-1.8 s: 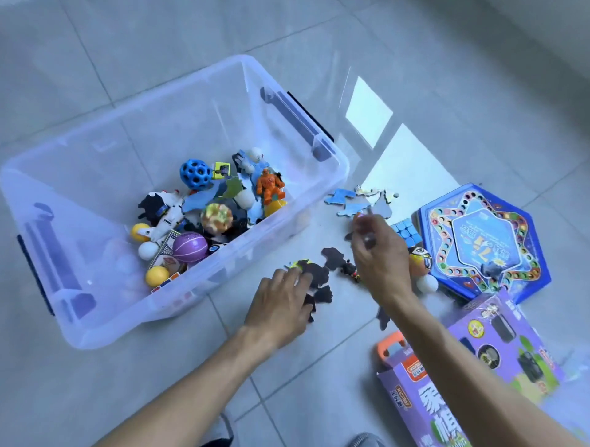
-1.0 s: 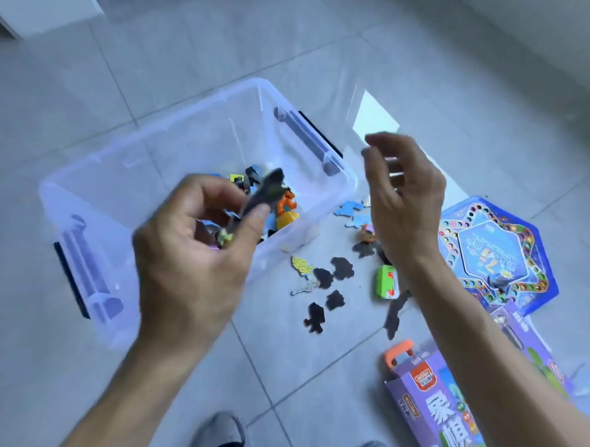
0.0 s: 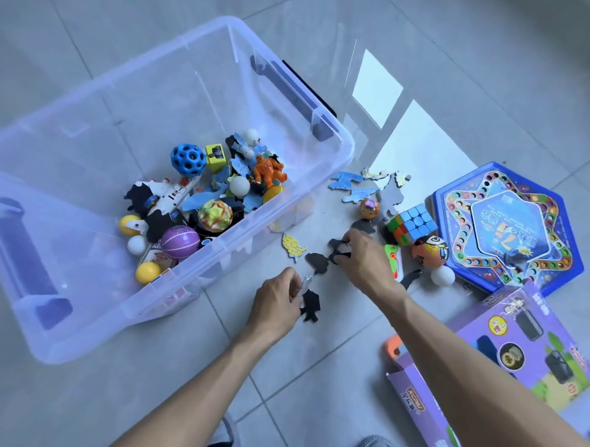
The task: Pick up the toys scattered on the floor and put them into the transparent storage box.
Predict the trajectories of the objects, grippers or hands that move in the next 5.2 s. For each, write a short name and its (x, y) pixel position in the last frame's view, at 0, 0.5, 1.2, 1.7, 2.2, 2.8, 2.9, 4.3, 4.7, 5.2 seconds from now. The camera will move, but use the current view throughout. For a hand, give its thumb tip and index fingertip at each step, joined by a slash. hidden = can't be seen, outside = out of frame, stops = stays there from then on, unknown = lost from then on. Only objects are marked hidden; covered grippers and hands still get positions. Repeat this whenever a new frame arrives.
Rubik's cube: (411, 225) (411, 225) (411, 225) (411, 225) (411, 225) (411, 225) (411, 225) (411, 225) (416, 221) (382, 252)
green and white toy: (393, 261) (393, 261) (393, 261) (393, 261) (393, 261) (393, 261) (392, 256) (158, 182) stops
white ball: (442, 276) (442, 276) (442, 276) (442, 276) (442, 276) (442, 276) (442, 276) (442, 276) (440, 289) (512, 290)
cartoon face ball: (430, 252) (430, 252) (430, 252) (430, 252) (430, 252) (430, 252) (430, 252) (430, 252) (426, 271) (420, 297)
yellow puzzle piece: (293, 245) (293, 245) (280, 273) (272, 291) (123, 156) hidden hidden hidden hidden hidden
bunch of black puzzle pieces: (339, 249) (318, 262) (344, 290) (338, 288) (305, 154) (223, 148) stops
long black puzzle piece: (409, 278) (409, 278) (409, 278) (409, 278) (409, 278) (409, 278) (404, 310) hidden hidden hidden
left hand: (295, 295)/(298, 289) (315, 313)/(300, 295) (303, 259)/(291, 254) (283, 296)/(269, 292) (224, 143)/(213, 146) (392, 318)/(414, 296) (386, 295)/(412, 278) (371, 304)/(369, 241) (419, 260)/(449, 237) (415, 305)/(430, 287)
right hand: (338, 257)/(347, 250) (316, 273)/(321, 258) (329, 292)/(343, 290) (319, 292)/(335, 293) (328, 118)/(335, 122) (419, 315)/(405, 294) (411, 313)/(410, 291) (473, 269)/(477, 268) (441, 309)/(445, 283) (480, 296)/(502, 283)

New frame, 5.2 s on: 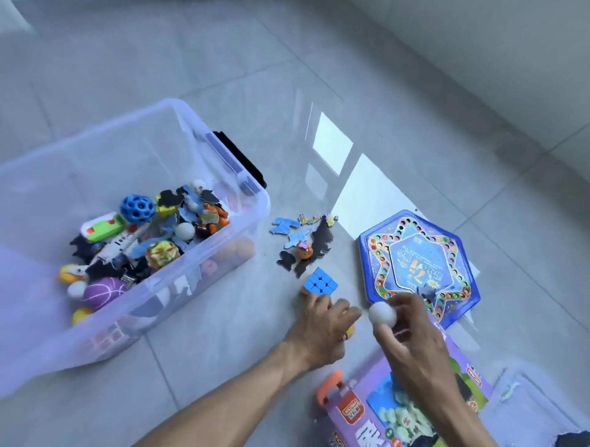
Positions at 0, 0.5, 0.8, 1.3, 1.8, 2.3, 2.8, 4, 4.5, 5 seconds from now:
Rubik's cube: (319, 286) (319, 286) (319, 286) (270, 236) (185, 211) stops
white ball: (382, 315) (129, 187) stops
cartoon face ball: (347, 329) (221, 282) (135, 250) stops
small orange round toy: (303, 250) (303, 250) (303, 250) (303, 250) (303, 250) (325, 254) (348, 259) (336, 266) (219, 278) (80, 294)
large dark shark puzzle piece: (321, 237) (321, 237) (321, 237) (321, 237) (321, 237) (321, 237) (321, 237) (311, 228) (162, 197) (162, 197)
small black puzzle pieces: (288, 260) (288, 260) (288, 260) (288, 260) (288, 260) (288, 260) (285, 280) (269, 289) hidden hidden
left hand: (335, 336)/(347, 319) (126, 248)/(104, 212) (196, 269)/(183, 260) (187, 278)/(181, 255) (234, 334)/(244, 324) (274, 283)/(287, 264) (287, 283)/(286, 270) (272, 290)/(265, 293) (189, 243)/(191, 227) (303, 244)/(300, 220)
right hand: (373, 323)/(386, 311) (274, 248)/(283, 223) (317, 314)/(324, 272) (246, 227)/(277, 201) (335, 282)/(335, 276) (315, 262)/(298, 240) (349, 250)/(346, 249) (295, 253)/(315, 229) (287, 210)/(284, 200) (325, 242)/(310, 217)

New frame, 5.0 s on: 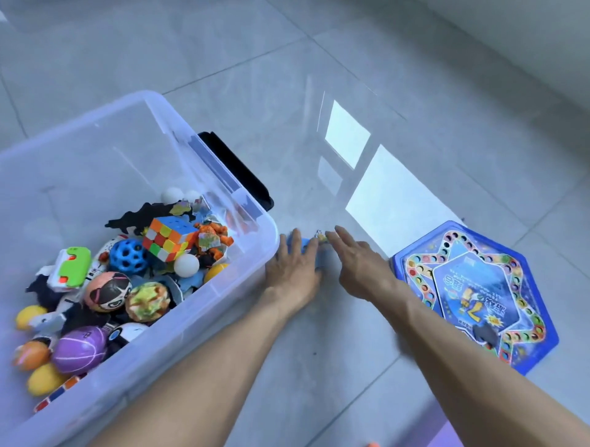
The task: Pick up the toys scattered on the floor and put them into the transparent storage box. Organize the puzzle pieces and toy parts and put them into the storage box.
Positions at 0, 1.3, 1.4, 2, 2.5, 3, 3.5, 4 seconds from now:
purple chess game box: (442, 433) (442, 433) (442, 433) outside (305, 345) (296, 373) stops
light blue puzzle pieces: (302, 245) (43, 363) hidden hidden hidden hidden hidden hidden
left hand: (320, 270)/(315, 239) (107, 391)/(45, 325) outside/(152, 369) outside (265, 409)/(263, 390) outside outside outside
right hand: (349, 268)/(328, 235) (324, 423)/(331, 379) outside outside outside outside outside outside/(489, 419)

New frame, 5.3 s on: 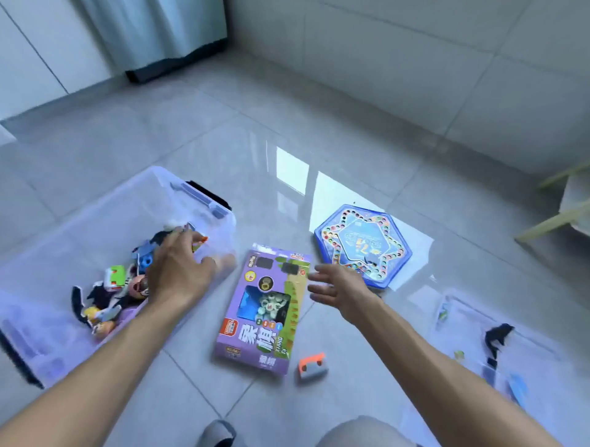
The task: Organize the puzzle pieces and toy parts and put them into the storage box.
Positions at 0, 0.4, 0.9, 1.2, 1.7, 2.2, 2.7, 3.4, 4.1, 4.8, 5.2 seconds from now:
metal eye hook: hidden hidden (347, 274) (347, 274) (347, 274) (347, 274) (347, 274) (341, 294) (334, 316) (333, 325) (331, 324)
small gray puzzle piece: (372, 259) (372, 259) (372, 259) (372, 259) (372, 259) hidden hidden (368, 302) (374, 317) stops
left hand: (219, 257)/(211, 242) (347, 316)/(346, 305) (335, 320)/(336, 311) (340, 289)/(336, 279) (336, 243)/(334, 249) (354, 313)/(351, 293) (350, 293)/(359, 270) (331, 312)/(342, 310) (331, 310)/(331, 311) (326, 320)/(328, 321) (328, 319)/(328, 321)
right hand: (324, 271)/(320, 274) (382, 313)/(381, 298) (371, 301)/(376, 274) (374, 285)/(378, 270) (388, 262)/(389, 255) (363, 252)/(358, 245) (366, 273)/(370, 267) (368, 304)/(370, 295) (375, 322)/(377, 315) (373, 322)/(385, 319) (372, 325)/(385, 318)

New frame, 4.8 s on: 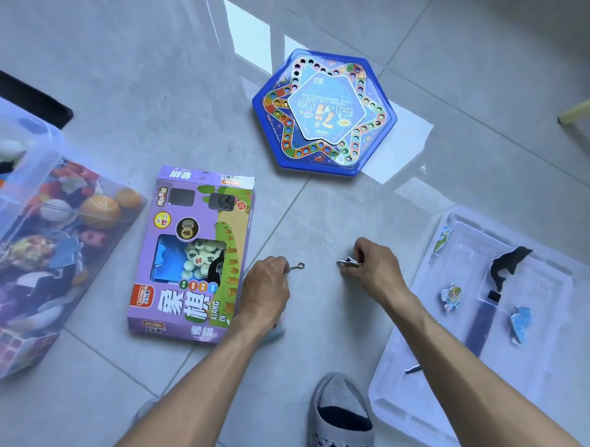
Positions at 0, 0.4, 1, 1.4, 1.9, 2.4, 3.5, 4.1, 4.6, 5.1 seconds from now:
metal eye hook: (297, 266) (294, 264) (143, 207) hidden hidden hidden hidden hidden hidden hidden
small gray puzzle piece: (348, 263) (348, 259) (306, 247) hidden hidden hidden hidden hidden hidden hidden
bunch of blue patterned puzzle pieces: hidden hidden hidden hidden (432, 342) (432, 342) (449, 340) (440, 365) (411, 351) (431, 321)
narrow blue and black puzzle piece: (413, 370) (413, 370) (413, 370) (413, 370) (413, 370) (413, 370) (413, 370) (413, 370) (408, 397) (405, 309)
left hand: (282, 270)/(285, 270) (285, 267)/(285, 270) (59, 225)/(72, 229) outside (557, 360)/(552, 230) (448, 374)/(441, 335) (422, 358)/(427, 353) (450, 361)/(445, 369) (396, 356)/(423, 331) (439, 313)/(445, 310)
right hand: (346, 266)/(362, 263) (344, 269)/(362, 261) (270, 248)/(278, 276) unknown

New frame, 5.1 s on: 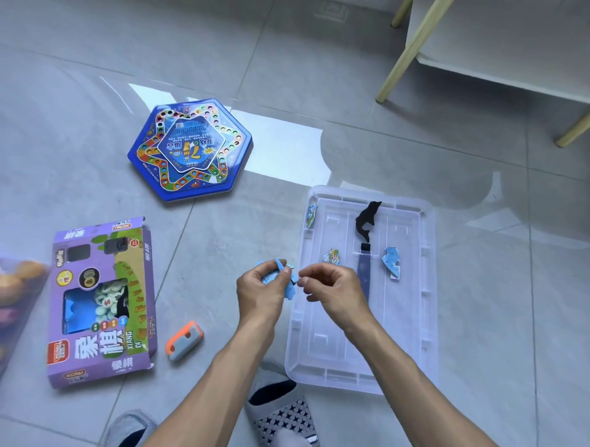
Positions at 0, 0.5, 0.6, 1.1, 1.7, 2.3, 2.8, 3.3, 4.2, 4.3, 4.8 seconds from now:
bunch of blue patterned puzzle pieces: (281, 277) (266, 256) (268, 258) (272, 272) (271, 280) (298, 274) (299, 279) (293, 277) (279, 285) (277, 287) (127, 298)
black dolphin puzzle piece: (367, 219) (367, 219) (367, 219) (367, 219) (367, 219) (367, 219) (367, 219) (367, 219) (361, 262) (358, 280) (261, 253)
blue fish puzzle piece: (392, 261) (392, 261) (392, 261) (392, 261) (392, 261) (403, 264) (399, 267) (393, 245) (364, 273) (361, 290) (266, 265)
colorful fish puzzle piece: (333, 256) hidden hidden hidden (342, 276) (390, 278) (384, 278) (357, 289) (345, 290) (345, 290) hidden
small oval blue puzzle piece: (311, 216) (310, 212) (309, 214) (333, 257) hidden hidden hidden hidden hidden hidden hidden
left hand: (290, 270)/(290, 265) (273, 267)/(267, 246) (275, 267)/(271, 251) (280, 282)/(277, 268) (279, 290)/(276, 274) (304, 285)/(301, 269) (305, 288)/(303, 273) (300, 287)/(297, 272) (285, 295)/(283, 280) (284, 299)/(282, 283) (149, 308)/(137, 290)
right hand: (305, 279)/(300, 276) (310, 219)/(313, 205) (311, 217)/(313, 211) (335, 257)/(334, 246) (333, 277)/(347, 273) (391, 264)/(405, 262) (381, 264)/(397, 267) (379, 235)/(389, 237) (347, 280)/(358, 277) (345, 295)/(355, 289) (250, 276)/(262, 276)

